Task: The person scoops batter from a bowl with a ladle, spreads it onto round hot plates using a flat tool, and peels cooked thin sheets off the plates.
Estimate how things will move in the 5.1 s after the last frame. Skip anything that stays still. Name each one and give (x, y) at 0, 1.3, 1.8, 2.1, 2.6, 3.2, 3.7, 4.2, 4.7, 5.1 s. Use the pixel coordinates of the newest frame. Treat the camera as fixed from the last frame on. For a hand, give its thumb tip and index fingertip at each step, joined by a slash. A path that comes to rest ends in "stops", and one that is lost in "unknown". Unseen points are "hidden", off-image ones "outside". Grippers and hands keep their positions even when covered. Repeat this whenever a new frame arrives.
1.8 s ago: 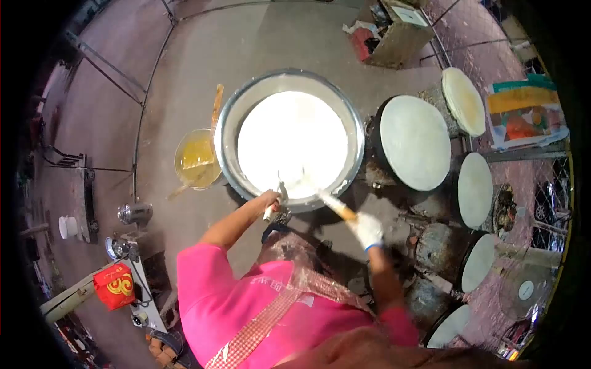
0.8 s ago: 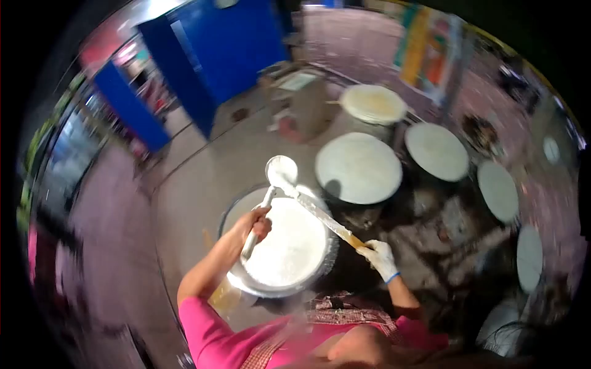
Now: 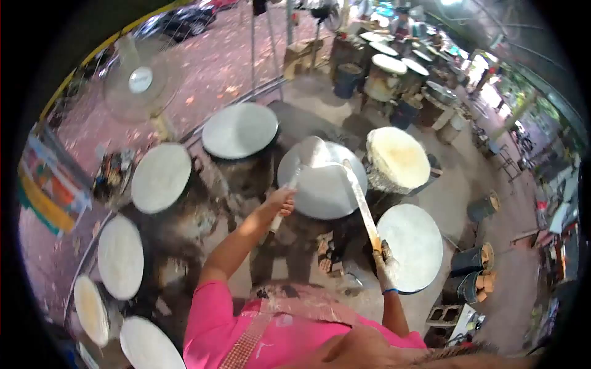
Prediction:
metal ladle with white handle: (295, 180) (256, 183) (260, 187) (243, 205) (232, 229) (225, 235) (222, 243) (206, 246) (190, 246) (189, 243)
long flat spreader with wooden handle: (363, 206) (330, 174) (336, 170) (354, 164) (322, 171) (326, 177) (331, 171) (356, 234) (317, 215) (331, 206)
left hand: (294, 191)/(296, 192) (243, 206)/(246, 189) (250, 210)/(252, 192) (237, 233)/(234, 218) (235, 255)/(228, 240) (234, 260)/(224, 245) (233, 269)/(222, 257) (205, 272)/(200, 257) (189, 270)/(186, 254) (184, 263)/(181, 274)
right hand: (378, 254)/(384, 244) (331, 197)/(333, 197) (343, 197)/(342, 198) (362, 184)/(360, 188) (352, 192)/(351, 196) (360, 190)/(358, 190) (358, 180)/(358, 180) (375, 263)/(375, 266) (310, 254)/(315, 253) (324, 242)/(326, 241)

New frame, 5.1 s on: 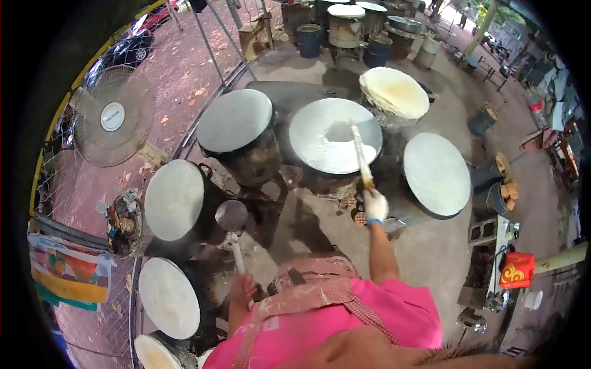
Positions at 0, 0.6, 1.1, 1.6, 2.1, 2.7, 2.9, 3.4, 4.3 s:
metal ladle with white handle: (236, 249) (261, 235) (282, 224) (255, 233) (259, 225) (278, 164) (295, 148) (279, 180) (251, 313)
long flat spreader with wooden handle: (360, 155) (354, 171) (378, 124) (377, 130) (331, 141) (365, 138) (372, 141) (317, 159) (196, 229)
left hand: (241, 271)/(242, 284) (263, 257)/(261, 267) (284, 244)/(280, 253) (263, 252)/(258, 260) (263, 244)/(260, 251) (280, 176)/(278, 181) (304, 160)/(298, 160) (281, 192)/(284, 195) (263, 315)/(268, 319)
right hand: (367, 192)/(367, 191) (368, 201)/(370, 200) (389, 152)/(390, 154) (378, 159)/(374, 162) (348, 178)/(348, 177) (383, 166)/(386, 167) (386, 178)/(390, 179) (347, 200)/(352, 191) (230, 216)/(232, 211)

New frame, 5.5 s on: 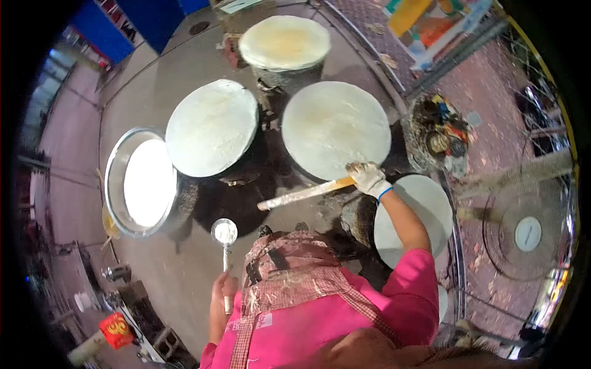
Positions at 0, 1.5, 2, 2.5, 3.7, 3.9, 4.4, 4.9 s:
metal ladle with white handle: (226, 258) (217, 258) (196, 234) (166, 262) (168, 213) (168, 226) (177, 231) (244, 230)
long flat spreader with wooden handle: (309, 193) (337, 31) (223, 45) (166, 79) (228, 45) (246, 70) (227, 84) (393, 307)
thin round cooked sheet: (335, 130) (286, 43) (282, 43) (282, 43) (282, 43) hidden hidden hidden
thin round cooked sheet: (211, 127) (211, 127) (211, 127) (189, 125) (273, 37) (282, 42) stops
left hand: (223, 272)/(229, 266) (219, 268)/(225, 278) (202, 248)/(206, 258) (170, 271)/(172, 280) (170, 224)/(170, 237) (170, 234)/(172, 246) (173, 252)/(172, 260) (223, 239)/(224, 241)
right hand: (356, 177)/(349, 168) (327, 41)/(329, 41) (248, 67)/(256, 63) (202, 76)/(207, 71) (278, 36)/(279, 31) (284, 67)/(285, 65) (251, 126)/(263, 117) (360, 327)/(362, 328)

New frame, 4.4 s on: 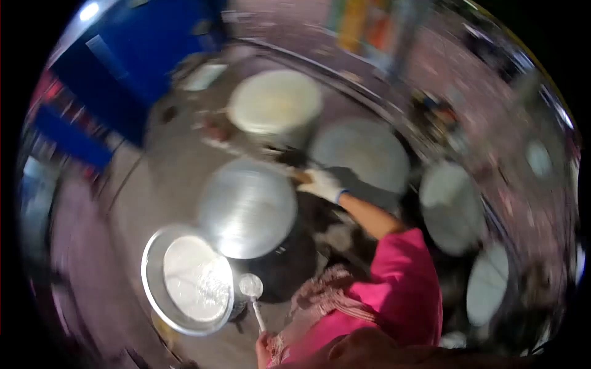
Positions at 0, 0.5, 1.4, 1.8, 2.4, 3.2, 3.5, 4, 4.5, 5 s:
metal ladle with white handle: (258, 312) (333, 283) (351, 295) (319, 307) (260, 321) (253, 296) (245, 300) (210, 313) (194, 333) (82, 339)
long flat spreader with wooden handle: (259, 159) (471, 280) (419, 249) (447, 193) (330, 96) (318, 76) (304, 68) (209, 275) (210, 305) (98, 285)
thin round cooked sheet: (452, 208) (452, 208) (456, 207) (471, 204) (390, 120) (276, 99) stops
left hand: (264, 332)/(265, 340) (317, 299)/(320, 300) (343, 307)/(341, 318) (313, 321)/(322, 319) (265, 331)/(268, 343) (262, 307)/(263, 302) (256, 310)/(260, 311) (214, 316)/(216, 316) (187, 323)/(188, 332) (92, 349)/(90, 341)
right hand: (300, 190)/(304, 177) (453, 310)/(454, 311) (455, 250)/(454, 244) (490, 209)/(491, 204) (353, 87)/(355, 79) (306, 101)/(307, 103) (307, 100)/(322, 101) (218, 258)/(222, 254) (236, 312)/(242, 301) (150, 309)/(145, 294)

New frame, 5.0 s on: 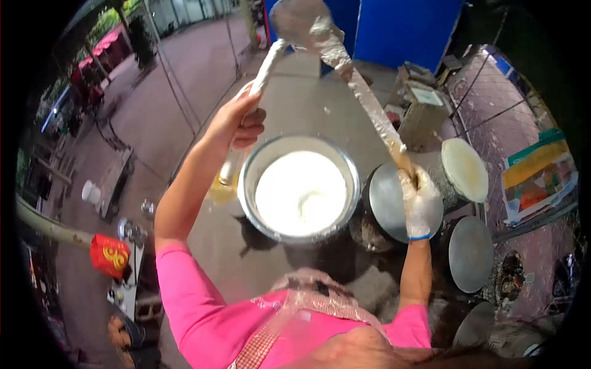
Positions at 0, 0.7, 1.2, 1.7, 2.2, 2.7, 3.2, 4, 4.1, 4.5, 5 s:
metal ladle with white handle: (266, 72) (416, 247) (492, 338) (492, 330) (480, 306) (473, 299) (479, 302) (435, 300) (435, 299) (430, 297) (419, 296)
long flat spreader with wooden handle: (369, 103) (413, 279) outside (484, 362) (476, 360) (483, 335) (485, 359) (490, 335) (476, 334) (482, 326) (470, 333)
left hand: (259, 91)/(265, 88) (408, 248)/(399, 253) (486, 340)/(483, 338) (482, 324)/(492, 325) (465, 305)/(477, 301) (459, 303)/(468, 295) (465, 313)/(473, 300) (420, 307)/(420, 306) (421, 307)/(420, 305) (417, 307)/(416, 307) (406, 304)/(406, 304)
right hand: (402, 176)/(411, 166) (401, 320)/(402, 319) outside outside (466, 365)/(463, 364) (466, 346)/(466, 345) (472, 364)/(470, 362) (477, 356)/(473, 356) (464, 357)/(463, 355) (471, 352)/(468, 354) (465, 362)/(463, 361)

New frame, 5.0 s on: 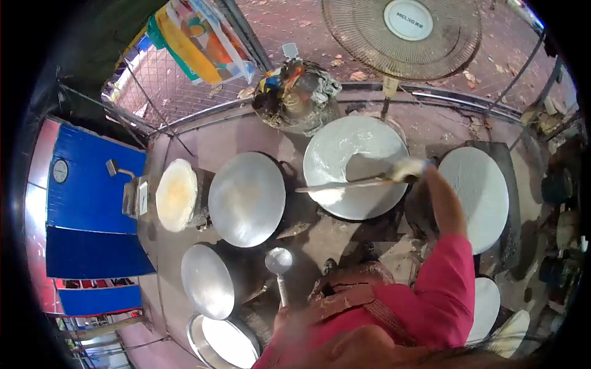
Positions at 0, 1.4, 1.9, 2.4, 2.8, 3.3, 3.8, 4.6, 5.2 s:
metal ladle with white handle: (282, 286) (264, 301) (286, 288) (293, 284) (274, 286) (273, 273) (306, 215) (257, 301) (247, 362)
long flat spreader with wooden handle: (346, 184) (349, 219) (392, 190) (402, 153) (386, 195) (367, 176) (390, 195) (268, 244) (228, 352)
left hand: (286, 308)/(287, 306) (261, 324)/(268, 322) (281, 309)/(282, 313) (290, 312)/(287, 315) (272, 305)/(266, 313) (272, 288)/(267, 295) (317, 224)/(311, 228) (261, 306)/(263, 315) (250, 365)/(250, 361)
right hand: (399, 179)/(398, 177) (364, 256)/(369, 252) (398, 228)/(399, 229) (403, 200)/(406, 193) (382, 232)/(379, 231) (390, 214)/(395, 213) (400, 245)/(406, 244) (315, 280)/(317, 274) (226, 344)/(226, 339)

